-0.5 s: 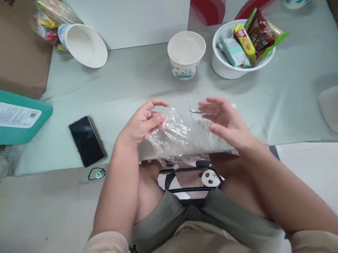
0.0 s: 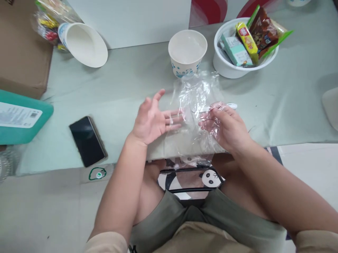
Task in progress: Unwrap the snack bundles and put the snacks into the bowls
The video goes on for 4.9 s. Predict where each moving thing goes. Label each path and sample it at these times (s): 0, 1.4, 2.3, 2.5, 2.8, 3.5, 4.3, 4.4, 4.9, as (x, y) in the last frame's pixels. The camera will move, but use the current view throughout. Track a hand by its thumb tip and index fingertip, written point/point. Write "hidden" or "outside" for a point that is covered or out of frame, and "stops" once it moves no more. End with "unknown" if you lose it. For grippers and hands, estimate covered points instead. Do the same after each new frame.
clear plastic wrap: (196, 116) (193, 128) (185, 122) (188, 118) (191, 123) (187, 131) (191, 124) (190, 123) (191, 116)
left hand: (154, 95)/(166, 90) (176, 109)/(173, 112) (182, 122)/(178, 116) (178, 123)/(176, 112) (167, 116)/(168, 113) (175, 124)/(174, 101) (190, 126)/(195, 115) (188, 123)/(193, 114) (189, 124)/(188, 107)
right hand: (207, 108)/(210, 113) (213, 113)/(215, 117) (197, 120)/(195, 120) (200, 116)/(197, 109) (207, 113)/(206, 111) (204, 113)/(199, 110) (189, 129)/(183, 123) (189, 128)/(184, 123) (191, 122)/(196, 120)

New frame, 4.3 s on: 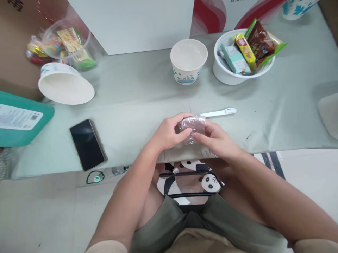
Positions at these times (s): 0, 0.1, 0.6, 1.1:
clear plastic wrap: (192, 129) (191, 127) (192, 121) (214, 52)
left hand: (192, 130)/(196, 119) (189, 127)/(194, 118) (190, 129)/(190, 112) (175, 124)/(177, 115)
right hand: (190, 133)/(184, 127) (190, 132)/(185, 127) (192, 127)/(197, 124) (208, 67)/(209, 71)

